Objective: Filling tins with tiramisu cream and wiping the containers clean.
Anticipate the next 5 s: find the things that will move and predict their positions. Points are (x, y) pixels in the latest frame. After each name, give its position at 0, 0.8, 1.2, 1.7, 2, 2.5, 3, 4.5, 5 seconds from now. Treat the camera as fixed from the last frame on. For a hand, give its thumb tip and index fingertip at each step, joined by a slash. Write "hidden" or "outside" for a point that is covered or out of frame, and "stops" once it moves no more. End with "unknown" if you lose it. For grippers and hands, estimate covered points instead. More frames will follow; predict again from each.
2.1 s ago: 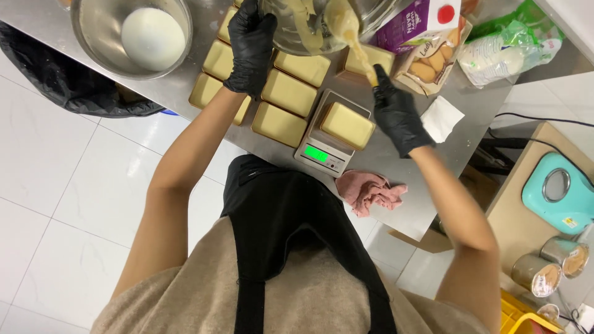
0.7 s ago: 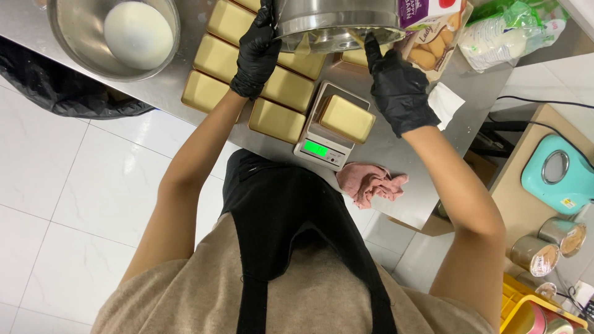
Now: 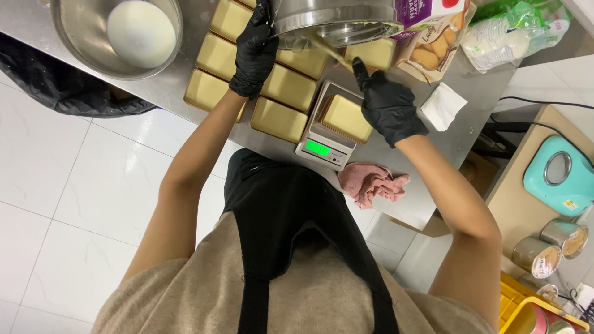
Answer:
steel mixing bowl with cream residue: (336, 16) (324, 12) (312, 5) (305, 2) (304, 1) (307, 2) (305, 1) (320, 10) (298, 12)
yellow spatula: (338, 56) (358, 42) (336, 63) (331, 45) (314, 70) (351, 72) (382, 58) (329, 64) (309, 104)
left hand: (277, 34)/(275, 31) (265, 20)/(261, 5) (255, 3)/(254, 1) outside outside outside outside (266, 4)/(265, 5) unknown
right hand: (374, 98)/(358, 63) (381, 80)/(376, 57) (365, 93)/(360, 74) (358, 96)/(348, 65) (335, 117)/(331, 87) (370, 110)/(364, 89) (400, 100)/(395, 81) (345, 96)/(340, 83) (332, 140)/(331, 116)

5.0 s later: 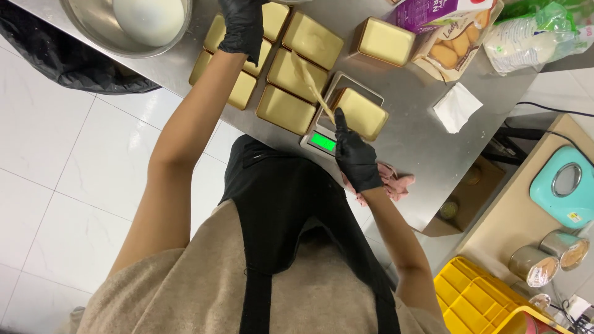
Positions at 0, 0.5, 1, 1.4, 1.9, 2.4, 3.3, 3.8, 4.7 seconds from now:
steel mixing bowl with cream residue: (317, 6) (293, 7) (333, 6) (327, 2) outside (339, 13) (320, 11) (306, 14) (333, 8)
yellow spatula: (321, 100) (356, 59) (325, 41) (319, 69) (333, 76) (381, 35) (346, 89) (336, 72) (340, 83)
right hand: (342, 139)/(343, 114) (368, 108)/(373, 80) (335, 79)/(341, 55) (341, 107)/(333, 92) (358, 129)/(353, 98) (410, 71)/(403, 42) (376, 113)/(369, 96) (369, 122)/(363, 108) (352, 121)/(355, 95)

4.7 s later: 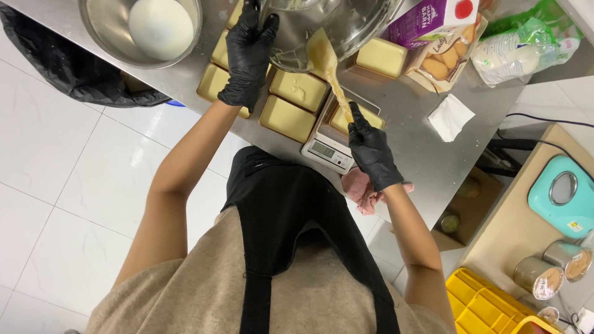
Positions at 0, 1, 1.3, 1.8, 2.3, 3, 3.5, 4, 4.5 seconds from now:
steel mixing bowl with cream residue: (329, 22) (321, 27) (449, 97) (440, 151) (447, 153) stops
yellow spatula: (338, 93) (349, 110) (449, 135) (454, 168) stops
gold tin of cream: (313, 65) (313, 65) (313, 65) (313, 65) (313, 65) (313, 65) (339, 60) (329, 55) (339, 42)
pink cloth: (367, 190) (367, 190) (367, 190) (367, 190) (376, 192) (379, 190) stops
left hand: (274, 25)/(262, 3) (269, 22)/(262, 4) (387, 73)/(387, 71) (425, 130)/(418, 128) (312, 65)/(343, 35) (280, 70)/(317, 43) (317, 81)/(341, 33) (312, 79)/(328, 27) (331, 72)/(324, 12)
right hand: (351, 129)/(353, 104) (374, 154)/(376, 133) (476, 205)/(477, 175) (379, 203)/(399, 195) (370, 195)/(395, 186) stops

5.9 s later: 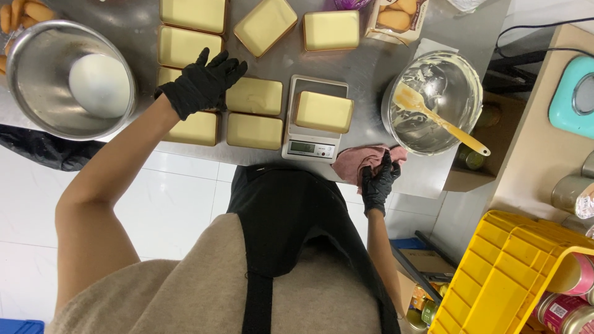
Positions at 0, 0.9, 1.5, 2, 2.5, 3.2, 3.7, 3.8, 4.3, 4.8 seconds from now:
gold tin of cream: (254, 96) (257, 78) (262, 73) (259, 80) (254, 72) (240, 50) stops
pink cloth: (364, 163) (364, 162) (364, 162) (365, 163) (364, 163) (347, 132) (353, 162) (357, 172) (372, 174) (372, 148)
left hand: (228, 113)/(245, 67) (261, 103)/(241, 69) (267, 97)/(243, 53) (263, 101)/(245, 61) (260, 101)/(238, 52) (297, 139)/(312, 80) (345, 176)/(350, 163) (361, 176)/(363, 165) (376, 182)/(377, 169) (359, 132)/(354, 121)
right hand: (366, 168)/(387, 151) (365, 167)/(387, 151) (365, 167)/(387, 150) (366, 166)/(387, 151) (366, 168)/(387, 152) (352, 148)/(352, 131) (358, 165)/(360, 156) (368, 172)/(368, 161) (367, 178)/(369, 169) (395, 159)/(400, 144)

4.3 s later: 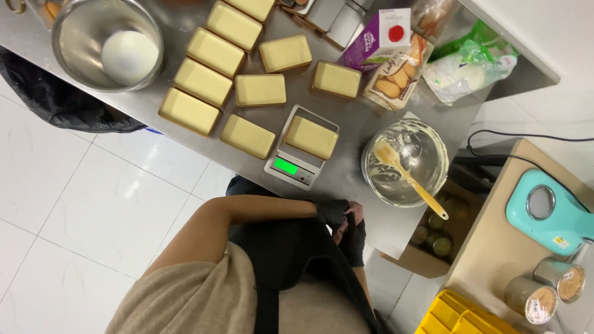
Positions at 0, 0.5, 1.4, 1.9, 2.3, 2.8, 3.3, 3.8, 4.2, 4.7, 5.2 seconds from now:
steel mixing bowl with cream residue: (405, 162) (405, 162) (484, 95) (438, 109) (441, 136) stops
yellow spatula: (409, 179) (409, 179) (471, 116) (451, 123) (451, 147) stops
stack of white tissues: (412, 116) (412, 116) (385, 111) (375, 134) (373, 157) stops
crumpled white tissue: hidden hidden hidden hidden (397, 166) (388, 194) (385, 183) (381, 179) (304, 123) (308, 124) (327, 131)
left hand: (353, 222)/(356, 211) (347, 177)/(345, 167) (441, 78)/(439, 79) (403, 107)/(398, 111) (398, 166)/(401, 162) (380, 210)/(389, 195) (378, 191)/(379, 192) (316, 163)/(314, 142) (294, 128)/(290, 131) (290, 125)/(289, 126) (301, 126)/(303, 116)
right hand: (345, 221)/(348, 214) (373, 210)/(379, 198) (368, 118)/(383, 104) (369, 137)/(373, 132) (400, 181)/(402, 175) (399, 194)/(403, 185) (396, 183)/(393, 175) (393, 166)/(389, 154) (304, 127)/(298, 113) (304, 129)/(303, 123) (323, 131)/(324, 124)

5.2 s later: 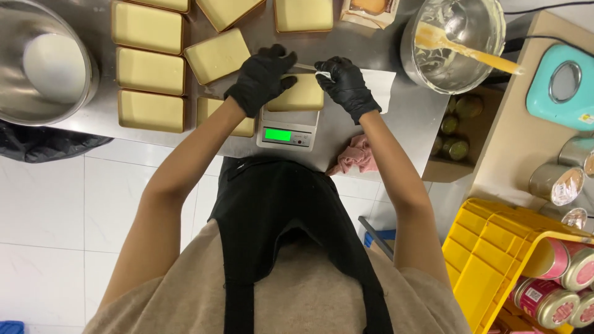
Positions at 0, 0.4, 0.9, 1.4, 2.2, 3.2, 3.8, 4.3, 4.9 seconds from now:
gold tin of cream: (295, 93) (297, 96) (303, 98) (308, 96) (300, 93) (304, 100) (314, 108) (314, 108) hidden
crumpled white tissue: (323, 74) (322, 83) (327, 77) (324, 89) (329, 84) (352, 121) (351, 121) (374, 112) (375, 120)
magenta tiramisu tin lid: hidden hidden hidden hidden hidden hidden outside outside (371, 124)
left hand: (291, 79)/(290, 65) (298, 76)/(297, 75) (307, 71)/(304, 65) (292, 82)/(292, 76) (307, 80)/(312, 78) (318, 80)/(322, 60) outside outside (330, 146)/(341, 124)
right hand: (319, 76)/(317, 67) (319, 85)/(323, 78) (325, 75)/(327, 65) (321, 89)/(325, 82) (324, 83)/(327, 74) (356, 117)/(356, 101) (350, 130)/(359, 116) (373, 121)/(388, 105) (381, 139)/(396, 125)

